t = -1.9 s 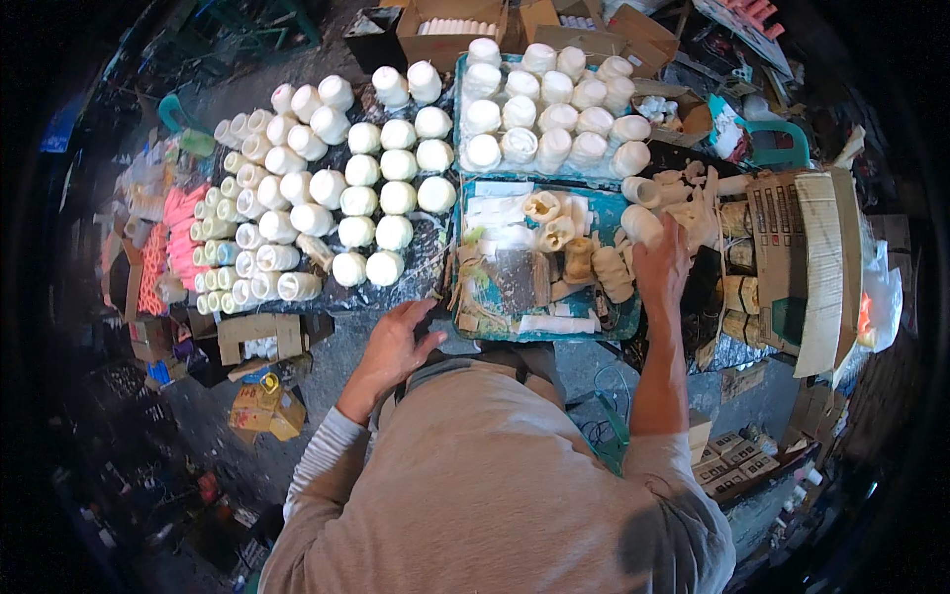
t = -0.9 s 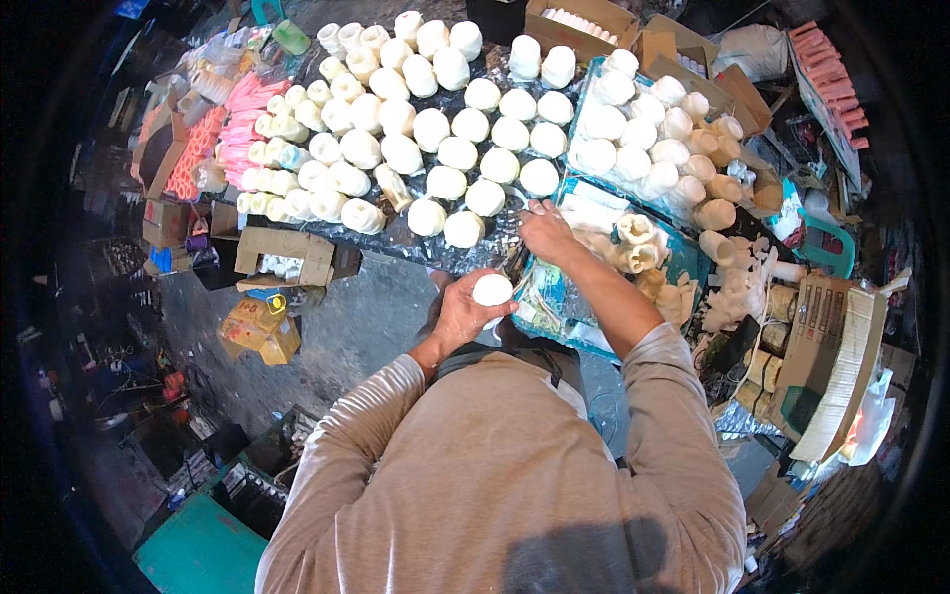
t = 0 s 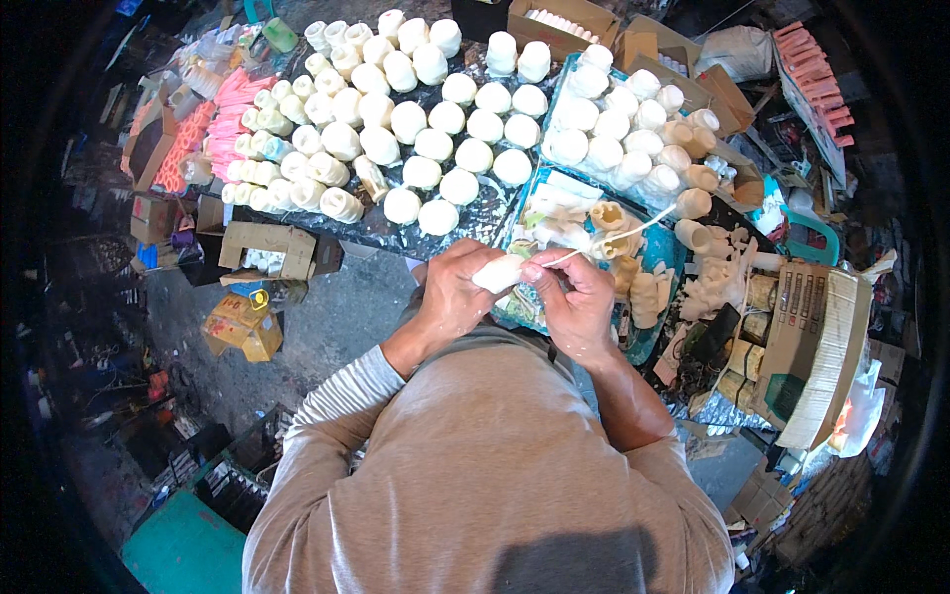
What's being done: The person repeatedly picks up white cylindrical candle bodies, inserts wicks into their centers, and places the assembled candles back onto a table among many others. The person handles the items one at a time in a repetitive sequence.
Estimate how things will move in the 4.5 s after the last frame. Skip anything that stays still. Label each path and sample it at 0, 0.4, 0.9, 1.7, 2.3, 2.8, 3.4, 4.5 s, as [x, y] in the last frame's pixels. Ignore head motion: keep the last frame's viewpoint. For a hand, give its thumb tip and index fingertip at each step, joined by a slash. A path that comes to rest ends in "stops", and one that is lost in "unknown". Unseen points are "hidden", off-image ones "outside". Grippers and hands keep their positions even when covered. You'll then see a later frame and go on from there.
white cylindrical candle body: [499, 275] [500, 268] [505, 265] [514, 271] [526, 271] [506, 253] [467, 231] [221, 60]
thin white wick: [609, 238] [578, 248] [569, 245] [549, 253] [531, 252] [534, 294] [547, 256] hidden
left hand: [510, 287]/[508, 262] [519, 283]/[512, 252] [516, 275]/[510, 237] [522, 277]/[517, 236] [540, 276]/[531, 226] [462, 181]/[470, 190] [421, 219]/[436, 212] [285, 90]/[292, 66]
right hand: [526, 268]/[531, 262] [513, 263]/[518, 255] [526, 255]/[527, 249] [539, 259]/[537, 250] [535, 255]/[531, 242] [533, 296]/[546, 238] [472, 265]/[498, 194] [281, 81]/[286, 40]

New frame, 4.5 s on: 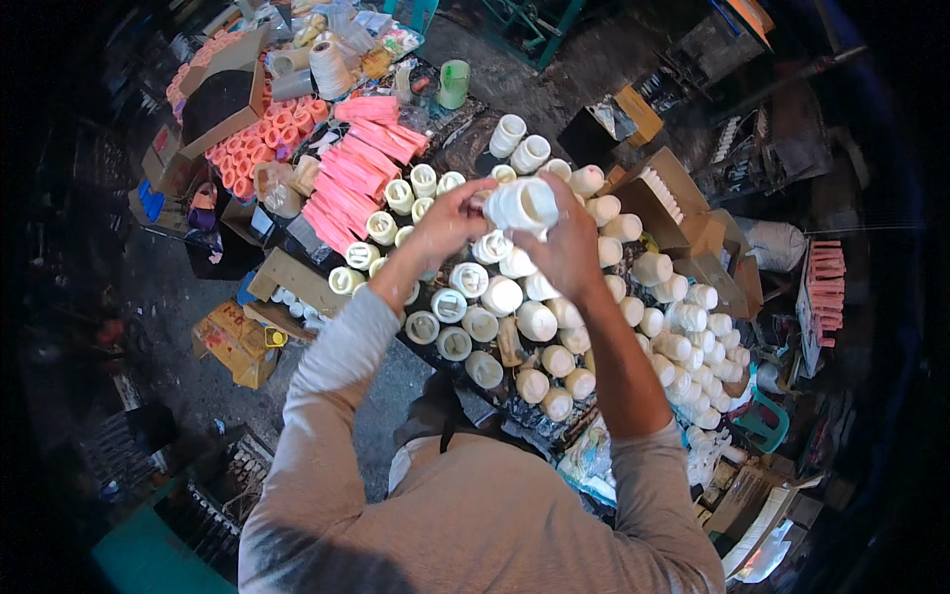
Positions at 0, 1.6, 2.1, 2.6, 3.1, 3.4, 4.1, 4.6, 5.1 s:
white cylindrical candle body: [521, 206] [483, 121] stops
white cylindrical candle body: hidden hidden hidden hidden hidden hidden [717, 461] [677, 482] [620, 466]
left hand: [490, 223]/[497, 182] [476, 117]/[481, 125] [476, 108]/[478, 108] [474, 98]/[465, 94] [589, 160]/[587, 166] [714, 557]/[718, 521] [670, 480]/[661, 459] [640, 456]/[643, 433] [597, 442]/[593, 417]
right hand: [514, 234]/[540, 178] [503, 104]/[508, 102] [582, 239]/[584, 239] [579, 315]/[582, 313] [559, 397]/[563, 391] [565, 426]/[568, 417] [687, 442]/[700, 438] [615, 456]/[607, 449] [567, 443]/[567, 443]

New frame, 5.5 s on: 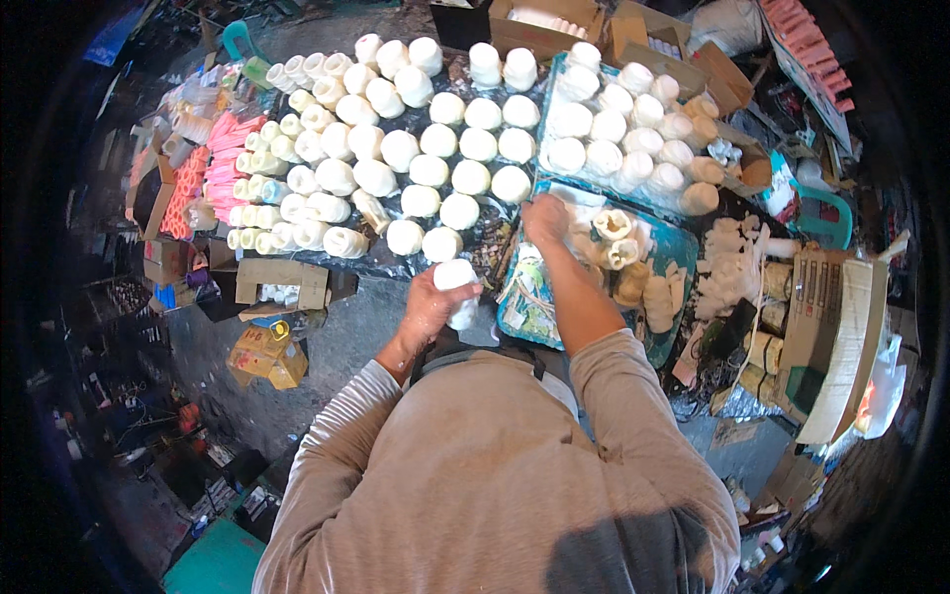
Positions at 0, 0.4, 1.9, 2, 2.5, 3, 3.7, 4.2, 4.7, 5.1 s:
white cylindrical candle body: [457, 288] [465, 287] [514, 278] [516, 281] [515, 295] [518, 293] [530, 289] [529, 272] [488, 253] [508, 249]
thin white wick: hidden [564, 204] [669, 240] [654, 257] [620, 274] [604, 273] [594, 256] [561, 274] [500, 235] [453, 208]
left hand: [476, 289]/[468, 274] [487, 291]/[475, 271] [528, 296]/[525, 268] [529, 298]/[526, 269] [531, 311]/[527, 278] [534, 309]/[529, 267] [538, 305]/[535, 268] [544, 285]/[525, 243] [446, 197]/[492, 200] [463, 225]/[473, 197]
right hand: [526, 203]/[532, 206] [550, 199]/[552, 196] [652, 239]/[652, 234] [615, 264]/[615, 257] [546, 303]/[548, 291] [531, 302]/[529, 291] [542, 295]/[540, 288] [567, 281]/[569, 272] [523, 286]/[530, 263] [503, 267]/[514, 229]

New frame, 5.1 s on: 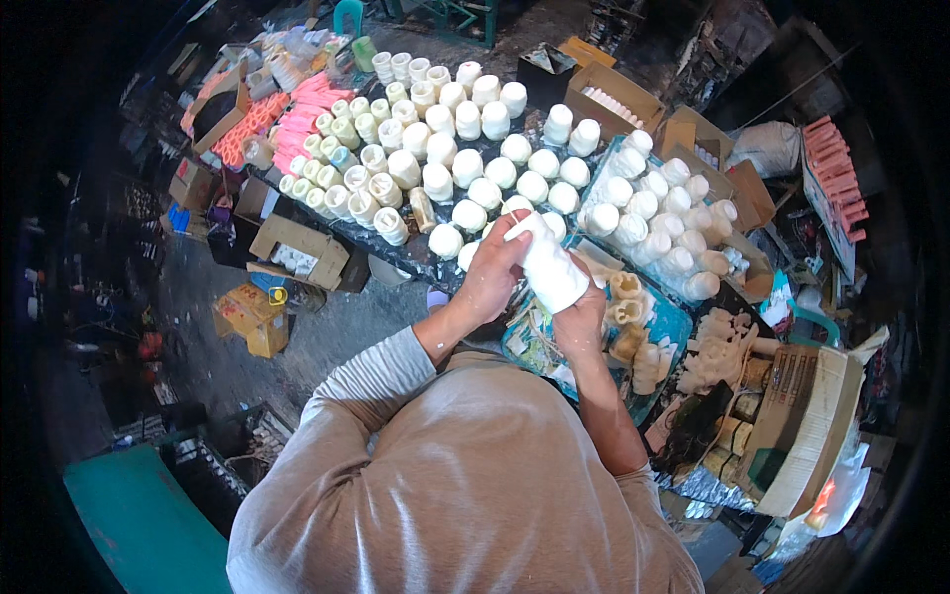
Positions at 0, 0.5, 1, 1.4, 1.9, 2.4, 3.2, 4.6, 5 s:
white cylindrical candle body: [546, 264] [521, 242] [500, 240] [451, 181] [372, 65] [379, 90] [380, 94] [368, 82] [368, 82]
thin white wick: [514, 217] [487, 197] [494, 200] [500, 201] [390, 58] hidden hidden hidden hidden
left hand: [522, 230]/[532, 215] [505, 222]/[496, 194] [478, 214]/[476, 203] [418, 161]/[429, 163] [365, 63]/[372, 74] [381, 84]/[386, 92] [374, 87]/[385, 86] [331, 118]/[334, 109] [351, 121]/[354, 110]
right hand: [537, 279]/[553, 253] [554, 303]/[555, 302] [542, 305]/[543, 280] [443, 203]/[471, 166] [373, 74]/[380, 55] [378, 98]/[384, 82] [468, 76]/[485, 76] [590, 139]/[616, 131] [783, 242]/[817, 248]

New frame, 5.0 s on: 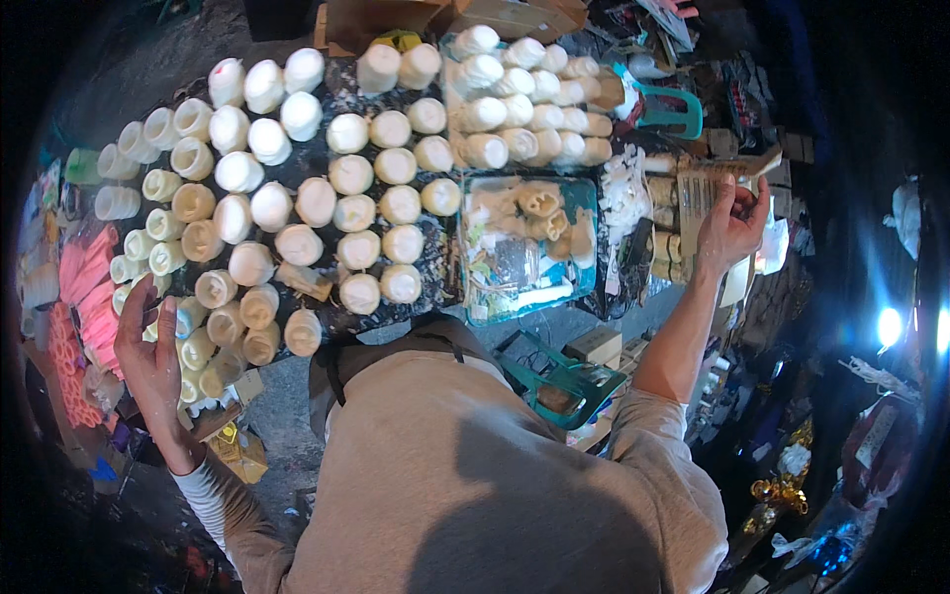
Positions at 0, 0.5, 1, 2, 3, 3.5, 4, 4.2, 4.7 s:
white cylindrical candle body: [583, 238] [589, 239] [476, 231] [468, 307] [551, 301] [562, 309] [569, 311] [566, 307] [577, 316]
thin white wick: hidden hidden hidden hidden [676, 215] [646, 304] [655, 291] [650, 288] [652, 297]
left hand: [167, 303]/[149, 280] [458, 326]/[444, 300] [497, 240]/[473, 208] [485, 316]/[473, 286] [548, 314]/[555, 288] [552, 310]/[568, 292] [554, 311]/[569, 288] [555, 310]/[567, 285] [569, 323]/[581, 295]
right hand: [725, 178]/[752, 175] [585, 245]/[595, 234] [498, 271]/[499, 259] [498, 170]/[495, 168] [662, 217]/[660, 216] [614, 327]/[615, 315] [595, 330]/[596, 318] [595, 326]/[592, 315] [658, 276]/[670, 261]

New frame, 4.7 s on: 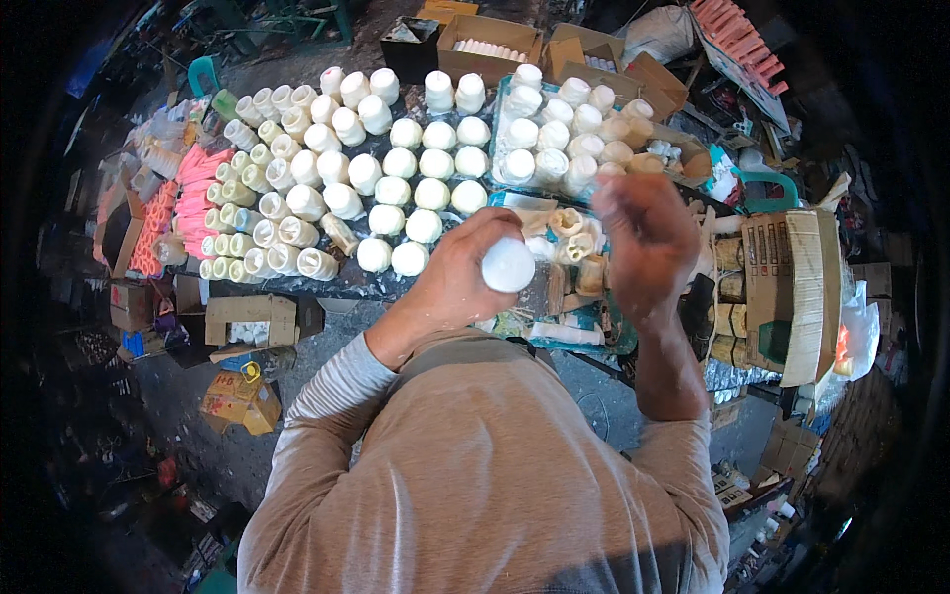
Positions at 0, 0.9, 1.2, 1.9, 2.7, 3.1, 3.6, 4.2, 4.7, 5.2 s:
white cylindrical candle body: [508, 266] [507, 273] [509, 272] [510, 265] [512, 267] [512, 253] [512, 252] [482, 238] [479, 226] [423, 216]
thin white wick: [606, 255] [596, 264] [601, 272] [588, 252] [541, 255] [534, 249] [526, 247] hidden hidden [371, 227]
left hand: [513, 290]/[520, 246] [509, 291]/[517, 253] [517, 284]/[516, 252] [519, 285]/[517, 237] [519, 287]/[517, 238] [521, 275]/[518, 226] [517, 278]/[518, 223] [461, 183]/[471, 186] [424, 181]/[460, 181] [394, 213]/[384, 211]
right hand: [590, 203]/[600, 179] [576, 266]/[569, 262] [545, 278]/[546, 272] [535, 269]/[533, 258] [550, 254]/[548, 245] [535, 261]/[535, 250] [552, 281]/[539, 256] [572, 217]/[571, 197] [504, 262]/[505, 252] [468, 202]/[462, 204]

